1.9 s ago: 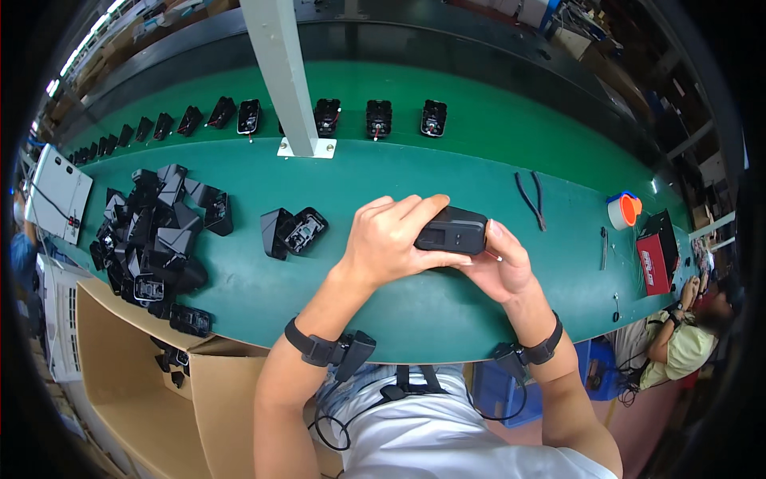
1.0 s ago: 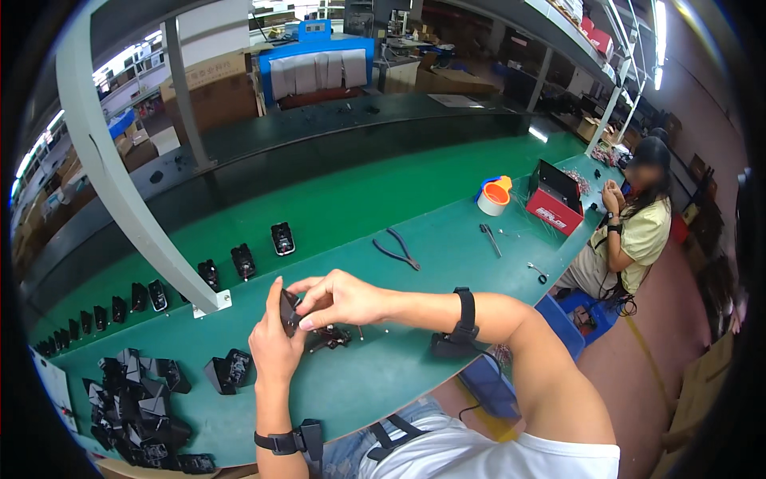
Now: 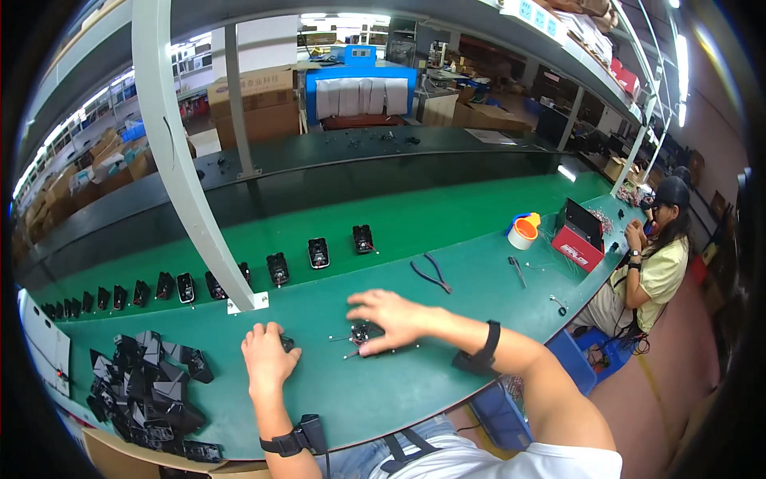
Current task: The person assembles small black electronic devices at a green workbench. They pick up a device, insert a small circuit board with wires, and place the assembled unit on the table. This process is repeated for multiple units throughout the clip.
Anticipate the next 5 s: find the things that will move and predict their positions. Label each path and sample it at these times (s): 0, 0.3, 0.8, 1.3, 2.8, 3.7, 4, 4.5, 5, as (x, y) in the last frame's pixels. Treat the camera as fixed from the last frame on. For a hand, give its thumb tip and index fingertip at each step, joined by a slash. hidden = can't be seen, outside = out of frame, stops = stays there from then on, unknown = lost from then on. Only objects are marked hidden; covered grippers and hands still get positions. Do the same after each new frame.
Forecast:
black plastic housing: (284, 344) (285, 346) (297, 322) (348, 327) (336, 323) (335, 323) (338, 311) (353, 319) (349, 324)
small wired circuit board: hidden hidden (367, 320) (369, 328) (351, 324) (355, 332) (367, 318) (368, 322) (367, 327)
left hand: (297, 355)/(276, 334) (298, 364)/(270, 335) (306, 335)/(286, 316) (355, 340)/(341, 315) (356, 337)/(336, 319) (348, 336)/(341, 323) (340, 323)/(330, 295) (376, 345)/(350, 299) (360, 342)/(354, 303)
right hand: (365, 352)/(351, 316) (365, 358)/(346, 326) (354, 329)/(355, 317) (362, 335)/(358, 321) (357, 323)/(354, 316) (360, 330)/(358, 325) (373, 314)/(371, 311) (371, 320)/(371, 315) (373, 325)/(373, 319)

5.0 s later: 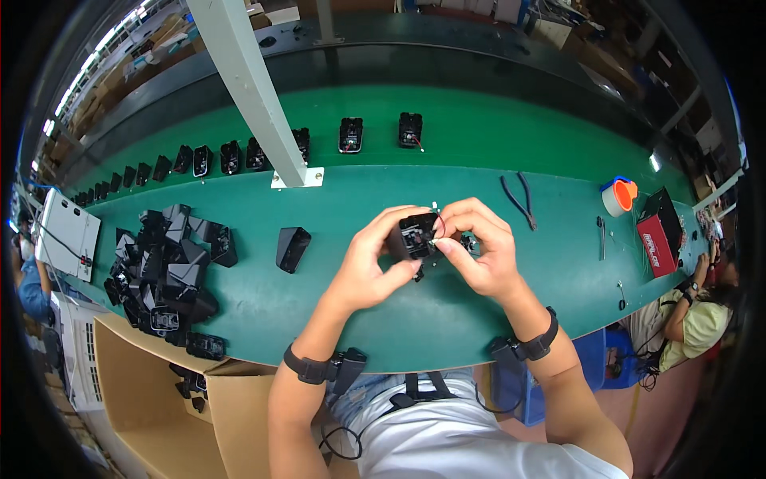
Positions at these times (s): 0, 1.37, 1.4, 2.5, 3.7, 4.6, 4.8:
black plastic housing: (412, 237) (430, 228) (426, 227) (410, 229) (401, 132) stops
black plastic housing: (292, 248) (292, 248) (292, 248) (292, 248) (356, 214) (387, 252) (391, 252)
small wired circuit board: (430, 243) (433, 227) (430, 229) hidden hidden hidden hidden
left hand: (415, 259)/(423, 207) (424, 255)/(417, 208) (423, 253)/(411, 205) (408, 210)/(422, 246) (376, 248)/(373, 203) (409, 241)/(420, 223) (409, 242)/(418, 227)
right hand: (438, 242)/(441, 235) (440, 225)/(437, 229) (441, 224)/(437, 231) (439, 256)/(425, 230) (423, 241)/(424, 223) (417, 247)/(430, 236) (418, 244)/(434, 223)

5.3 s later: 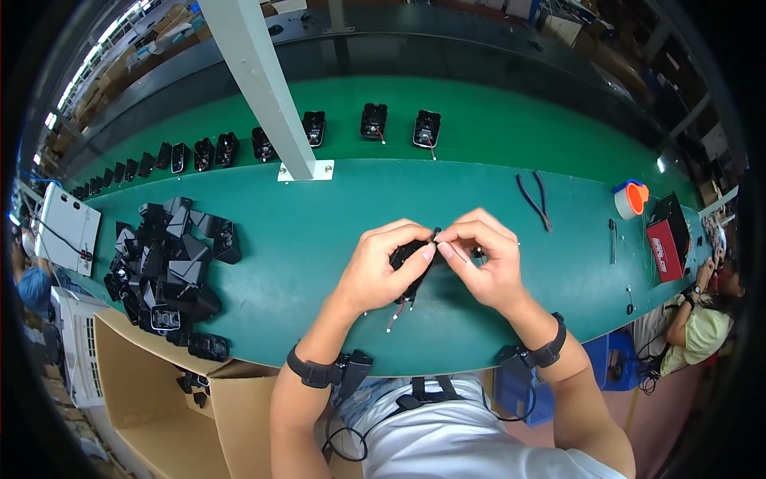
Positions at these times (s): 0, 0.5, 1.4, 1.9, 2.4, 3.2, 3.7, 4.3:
black plastic housing: (408, 257) (410, 256) (427, 244) (424, 238) (422, 239) (424, 216) (453, 132) (422, 134)
black plastic housing: (226, 241) (226, 241) (226, 241) (226, 241) (226, 241) (226, 241) (217, 226) (299, 216)
small wired circuit board: (436, 237) (423, 265) (436, 256) (431, 251) hidden hidden hidden hidden
left hand: (428, 251)/(430, 239) (397, 221)/(419, 227) (437, 280)/(435, 211) (436, 273)/(424, 194) (437, 272)/(427, 198) (422, 242)/(407, 195) (266, 229)/(245, 217) (309, 226)/(288, 195)
right hand: (443, 246)/(442, 236) (432, 269)/(436, 259) (447, 260)/(448, 250) (439, 255)/(440, 241) (442, 263)/(438, 255) (441, 237)/(437, 225) (448, 152)/(452, 138) (409, 245)/(391, 244)

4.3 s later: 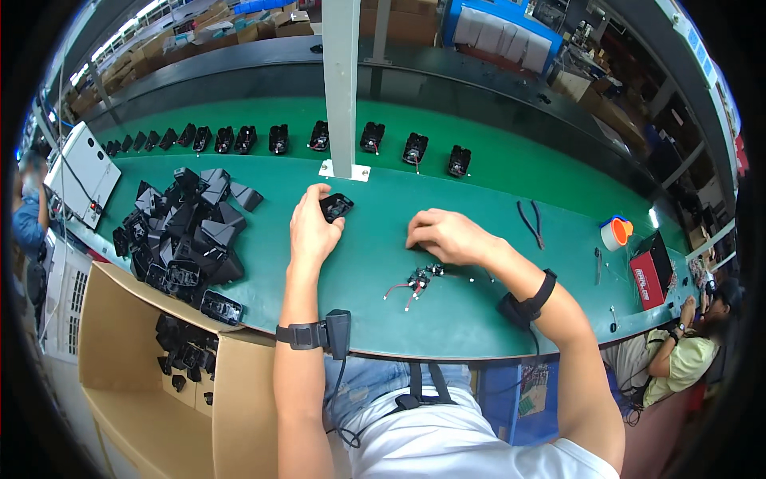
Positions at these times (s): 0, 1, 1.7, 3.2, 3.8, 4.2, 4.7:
black plastic housing: (335, 207) (442, 218) (459, 232) (456, 214) (467, 164) (453, 156) (453, 156)
black plastic housing: (245, 196) (245, 196) (245, 196) (245, 196) (270, 182) (266, 184) (291, 186)
small wired circuit board: (415, 245) (458, 249) (443, 273) hidden hidden hidden hidden
left hand: (338, 221)/(325, 190) (441, 242)/(442, 212) (450, 248)/(459, 224) (338, 171)/(328, 160) (299, 191)/(284, 178) (288, 204)/(281, 178) (308, 205)/(303, 182)
right hand: (426, 246)/(410, 243) (477, 244)/(476, 235) (468, 260)/(468, 255) (469, 239)/(468, 230) (465, 182)/(467, 169) (456, 271)/(432, 261) (447, 258)/(438, 254)

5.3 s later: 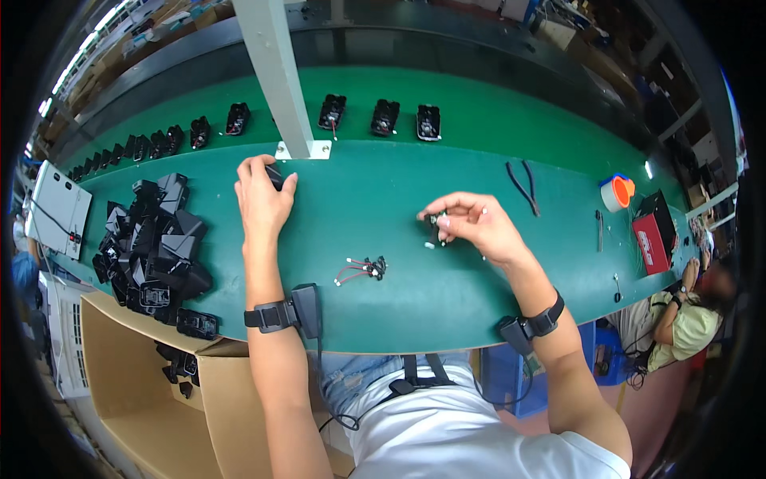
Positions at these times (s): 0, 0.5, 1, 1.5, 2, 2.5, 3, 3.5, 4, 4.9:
black plastic housing: (274, 177) (316, 162) (417, 201) (420, 203) (421, 224) (426, 227) (423, 229) (414, 228) (452, 148) (426, 120)
black plastic housing: hidden hidden hidden hidden hidden hidden (166, 195) (166, 195) (166, 195) (278, 183)
small wired circuit board: (438, 222) (436, 221) (447, 216) (445, 217) (427, 252) (422, 263) hidden hidden hidden hidden
left hand: (284, 179)/(268, 161) (306, 154)/(312, 148) (409, 233)/(410, 202) (406, 237)/(409, 207) (406, 263)/(419, 228) (408, 266)/(427, 241) (405, 239)/(426, 223) (414, 211)/(417, 213) (225, 183)/(194, 179) (307, 184)/(296, 162)
right hand: (440, 221)/(428, 206) (444, 221)/(439, 209) (457, 219)/(454, 199) (451, 222)/(443, 206) (438, 250)/(440, 240) (431, 262)/(435, 254) (424, 274)/(425, 254) (428, 259)/(426, 233) (475, 171)/(474, 150) (433, 222)/(435, 200)

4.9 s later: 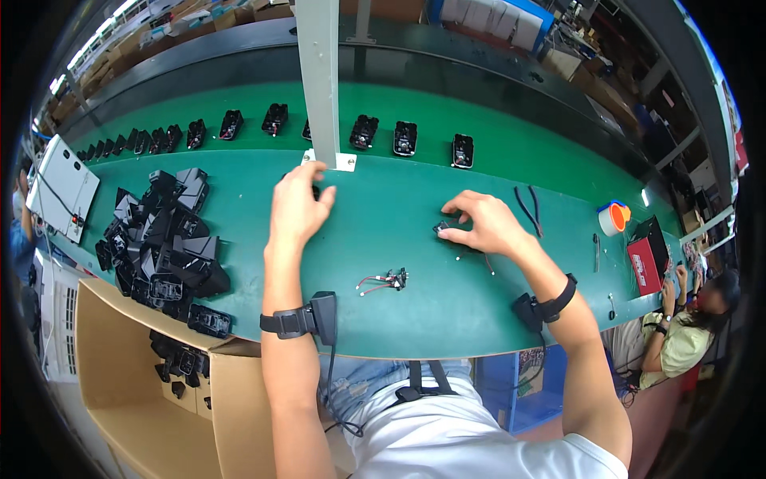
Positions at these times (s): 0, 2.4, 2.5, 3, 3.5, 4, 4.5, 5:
black plastic housing: (306, 187) (414, 223) (413, 224) (421, 228) (429, 243) (428, 251) (428, 228) (434, 213)
small wired circuit board: (444, 228) (471, 240) (462, 239) (446, 235) (427, 260) (424, 263) hidden hidden
left hand: (330, 192)/(322, 169) (416, 249)/(414, 208) (415, 249)/(413, 208) (414, 256)/(419, 210) (420, 265)/(434, 221) (422, 271)/(439, 235) (429, 234)/(432, 215) (381, 174)/(391, 188)
right hand: (447, 236)/(449, 216) (465, 244)/(472, 238) (457, 241)/(467, 239) (455, 235)/(454, 220) (437, 264)/(440, 252) (436, 271)/(435, 265) (433, 272)/(431, 248) (441, 247)/(443, 227)

